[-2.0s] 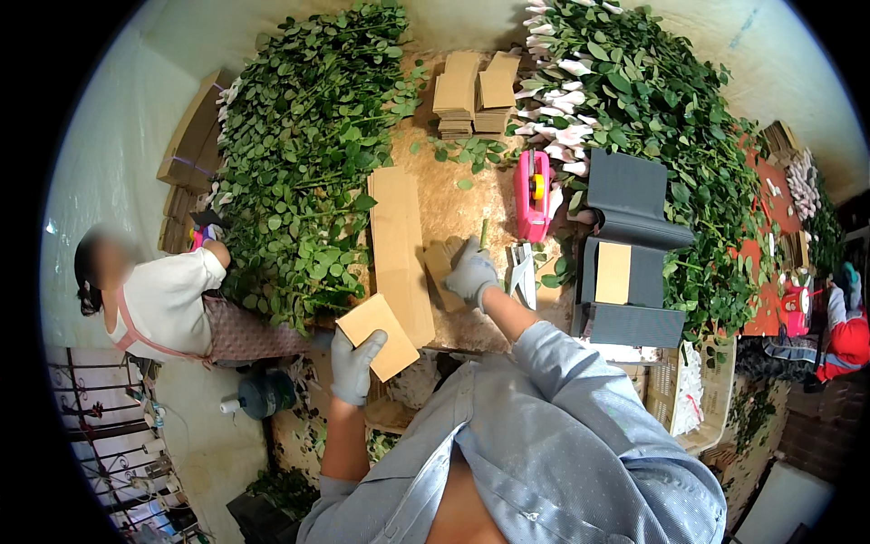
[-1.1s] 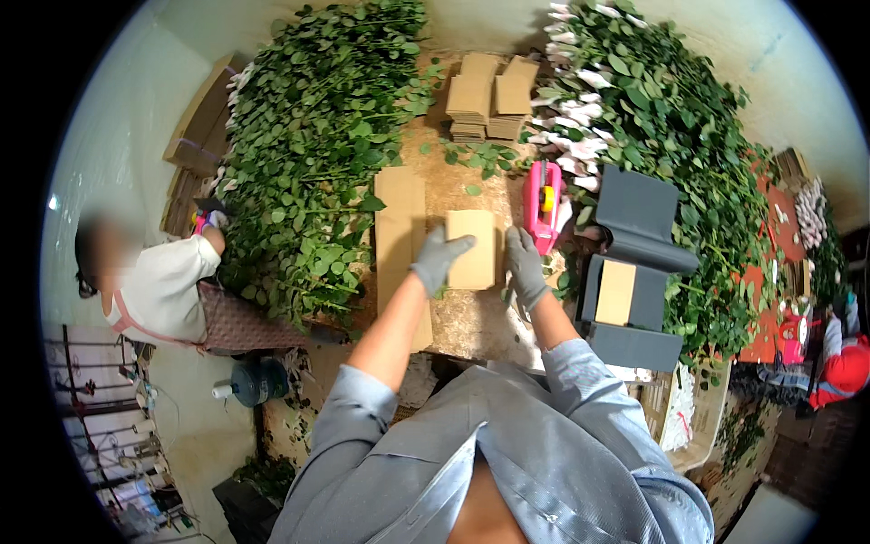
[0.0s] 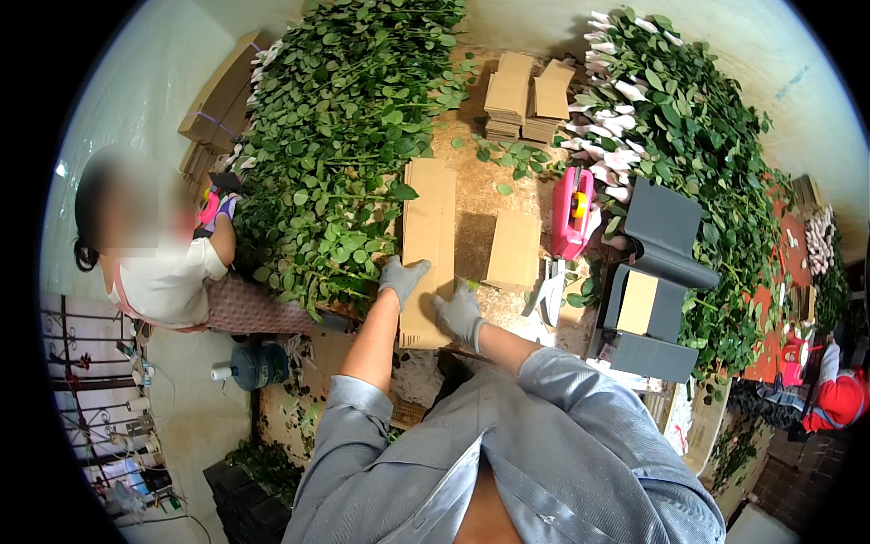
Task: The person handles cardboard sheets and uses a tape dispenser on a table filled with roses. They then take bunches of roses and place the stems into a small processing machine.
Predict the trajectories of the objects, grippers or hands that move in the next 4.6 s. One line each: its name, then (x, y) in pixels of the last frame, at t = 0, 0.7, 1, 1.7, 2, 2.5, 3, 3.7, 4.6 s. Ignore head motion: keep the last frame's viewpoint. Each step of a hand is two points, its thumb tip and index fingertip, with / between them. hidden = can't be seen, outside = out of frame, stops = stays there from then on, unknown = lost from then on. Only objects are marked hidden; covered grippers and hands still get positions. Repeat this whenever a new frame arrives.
bundle of cardboard strips: (428, 252) (430, 254) (441, 264) (394, 246) (421, 289) (419, 297) (420, 315) (408, 327) (359, 330)
left hand: (424, 266)/(411, 262) (426, 306)/(408, 280) (431, 311)/(414, 277) (430, 294)/(422, 266) (434, 306)/(411, 273) (440, 304)/(434, 294) (388, 285)/(404, 277) (435, 363)/(433, 349) (353, 328)/(347, 308)
right hand: (431, 299)/(459, 286) (418, 264)/(422, 244) (431, 272)/(426, 254) (403, 284)/(412, 237) (450, 213)/(438, 196) (400, 253)/(424, 212) (422, 271)/(422, 260) (397, 319)/(423, 259) (435, 240)/(480, 219)

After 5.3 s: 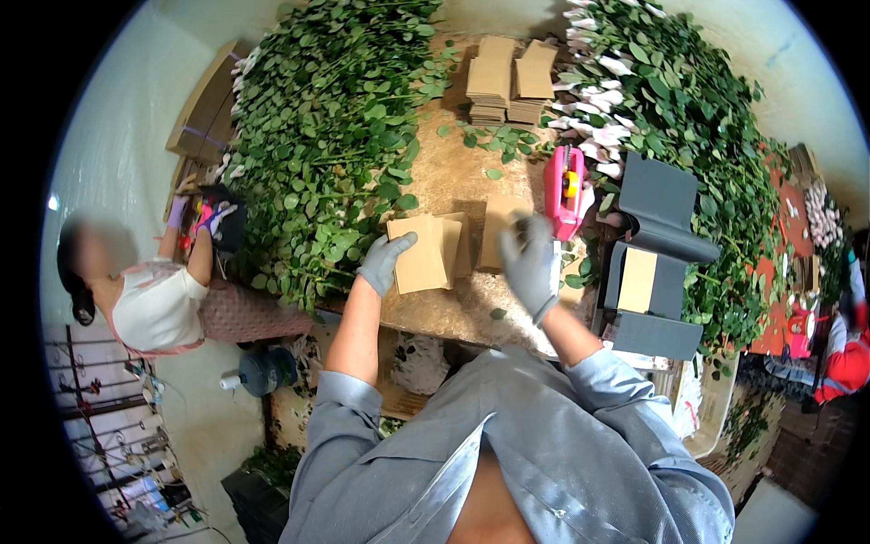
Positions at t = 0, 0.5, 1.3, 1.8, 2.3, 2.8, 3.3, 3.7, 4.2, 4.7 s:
stack of small cardboard cards: (503, 226) (503, 226) (503, 226) (503, 226) (503, 226) (503, 226) (521, 231) (501, 242) stops
bundle of cardboard strips: (421, 253) (440, 239) (432, 240) (435, 240) (444, 238) (440, 243) (473, 225) (461, 237) stops
left hand: (413, 236)/(417, 231) (430, 229)/(431, 217) (419, 224)/(429, 226) (430, 233)/(439, 226) (439, 215)/(451, 215) (440, 226)/(450, 228) (473, 212)/(479, 212) (461, 224)/(466, 226) (455, 224)/(460, 227) (426, 225)/(407, 208)
right hand: (502, 235)/(515, 220) (439, 287)/(458, 269) (425, 219)/(469, 221) (432, 196)/(420, 219) (444, 189)/(435, 210) (435, 200)/(454, 207) (539, 203)/(527, 221) (499, 220)/(495, 240) (489, 226)/(489, 247) (538, 291)/(554, 281)

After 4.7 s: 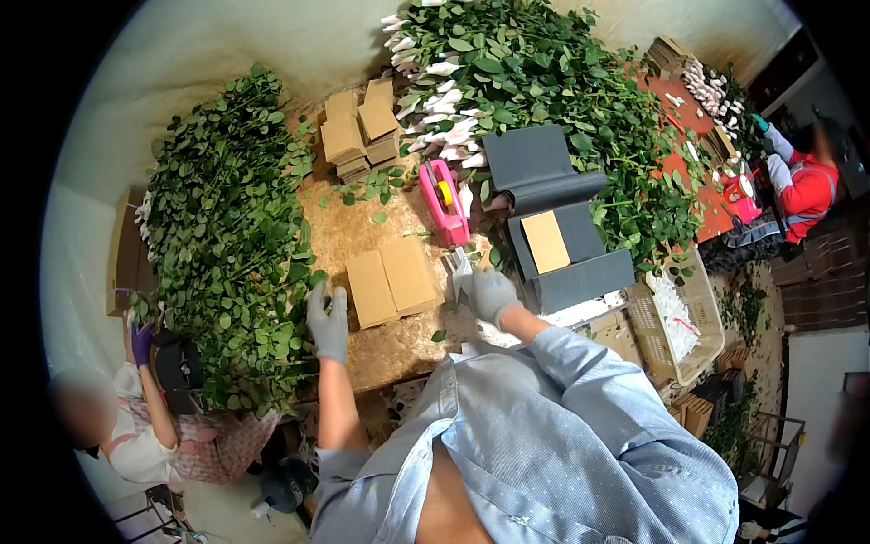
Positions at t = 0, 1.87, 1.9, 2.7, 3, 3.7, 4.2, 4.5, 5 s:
single cardboard card: hidden hidden hidden hidden hidden (485, 336) (458, 336) (393, 261) (409, 271)
left hand: (340, 288)/(321, 281) (468, 389)/(460, 370) (471, 385)/(460, 366) (462, 360)/(449, 332) (458, 355)/(446, 330) (485, 360)/(483, 338) (452, 356)/(442, 346) (382, 272)/(365, 260) (526, 278)/(517, 262)
right hand: (466, 298)/(477, 282) (493, 348)/(491, 343) (493, 349)/(492, 344) (543, 385)/(541, 383) (578, 409)/(572, 405) (607, 395)/(610, 391) (603, 368)/(604, 364) (601, 343)/(602, 340) (659, 273)/(658, 271)

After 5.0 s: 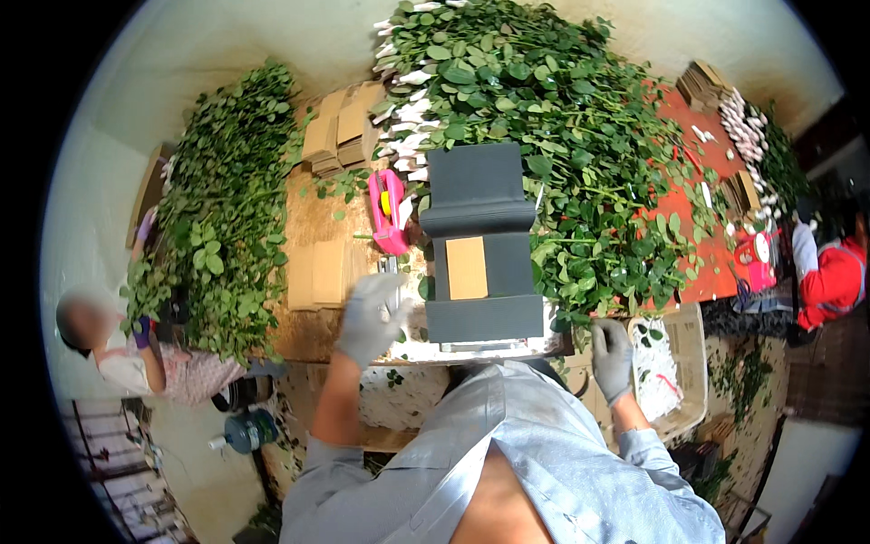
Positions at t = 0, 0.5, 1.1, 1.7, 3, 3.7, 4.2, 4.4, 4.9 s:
dark corrugated wrapping sheet with cardboard insert: (481, 242) (477, 238) (488, 241) (481, 246) (492, 266) (481, 243) (482, 253) (479, 251) (478, 264)
left hand: (407, 301)/(403, 284) (471, 316)/(463, 304) (485, 331)/(473, 311) (477, 330)/(473, 311) (478, 330)/(468, 314) (476, 330)/(466, 313) (475, 326)/(468, 308) (474, 320)/(465, 318) (464, 332)/(465, 322)
right hand: (599, 329)/(598, 326) (471, 270)/(463, 259) (489, 274)/(472, 259) (470, 281)/(461, 264) (480, 234)/(475, 235) (462, 258)/(454, 249) (474, 297)/(463, 284) (467, 294)/(461, 285) (523, 62)/(519, 55)

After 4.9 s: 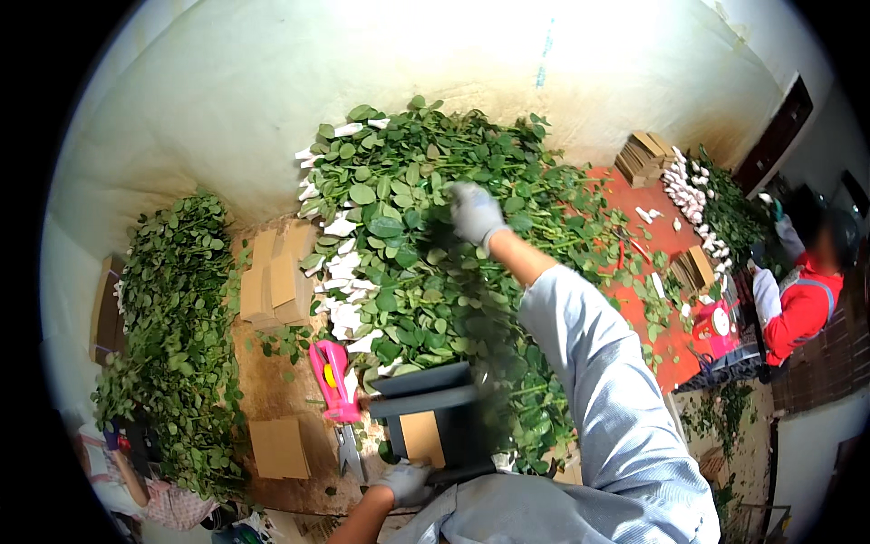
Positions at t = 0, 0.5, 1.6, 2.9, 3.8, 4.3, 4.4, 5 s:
leafy long-stemmed rose: hidden (476, 202) (510, 415) (509, 434) stops
left hand: (431, 487)/(430, 474) (434, 493)/(436, 475) (430, 481)/(428, 471) (414, 467)/(407, 463) (364, 497)/(359, 495) (394, 501)/(383, 475) (427, 497)/(421, 467) (422, 479)/(429, 466)
right hand: (455, 202)/(450, 192) (499, 213)/(498, 207) (596, 401)/(591, 391) (440, 460)/(430, 452) (443, 456)/(439, 451) (435, 455)/(433, 454) (433, 459)/(424, 456) (433, 462)/(429, 456)

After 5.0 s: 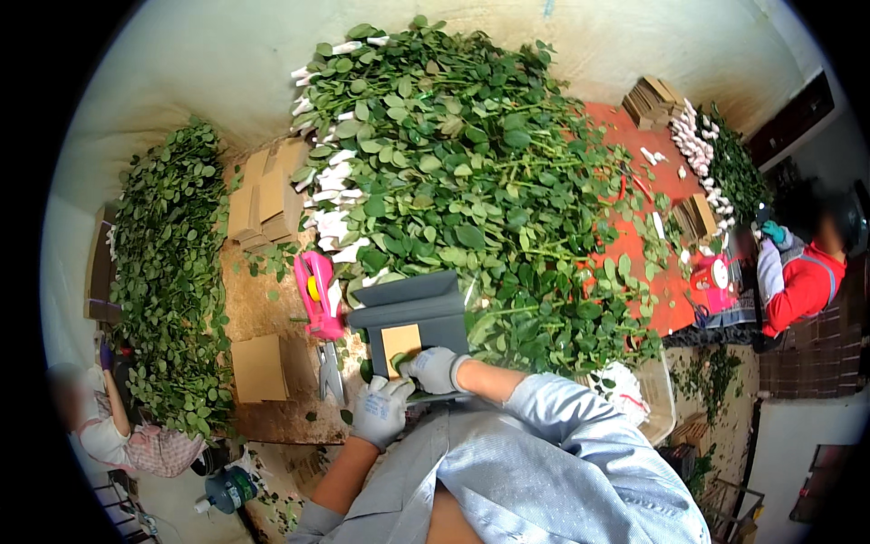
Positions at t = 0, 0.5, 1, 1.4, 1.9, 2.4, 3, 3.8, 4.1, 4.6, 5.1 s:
leafy long-stemmed rose: (496, 356) (488, 385) (481, 388) (487, 377) (493, 372) hidden hidden hidden hidden hidden hidden
leafy long-stemmed rose: hidden hidden hidden (442, 139) (469, 69) (475, 337) (483, 335) (485, 333) (492, 334) (493, 342) (483, 340)
left hand: (403, 402)/(412, 387) (414, 410)/(415, 394) (415, 417)/(416, 396) (416, 410)/(421, 399) (423, 405)/(420, 394) (410, 403)/(413, 391) (410, 401)/(416, 388) (416, 400)/(420, 389) (413, 404)/(418, 392) (414, 405)/(418, 391) (387, 375)/(386, 359)
right hand: (416, 384)/(413, 378) (392, 215)/(381, 202) (430, 201)/(431, 195) (455, 140)/(457, 131) (534, 76)/(524, 64) (535, 349)/(533, 339) (548, 345)/(544, 334) (419, 360)/(412, 351) (431, 361)/(421, 349) (428, 367)/(424, 360) (424, 369)/(420, 360)

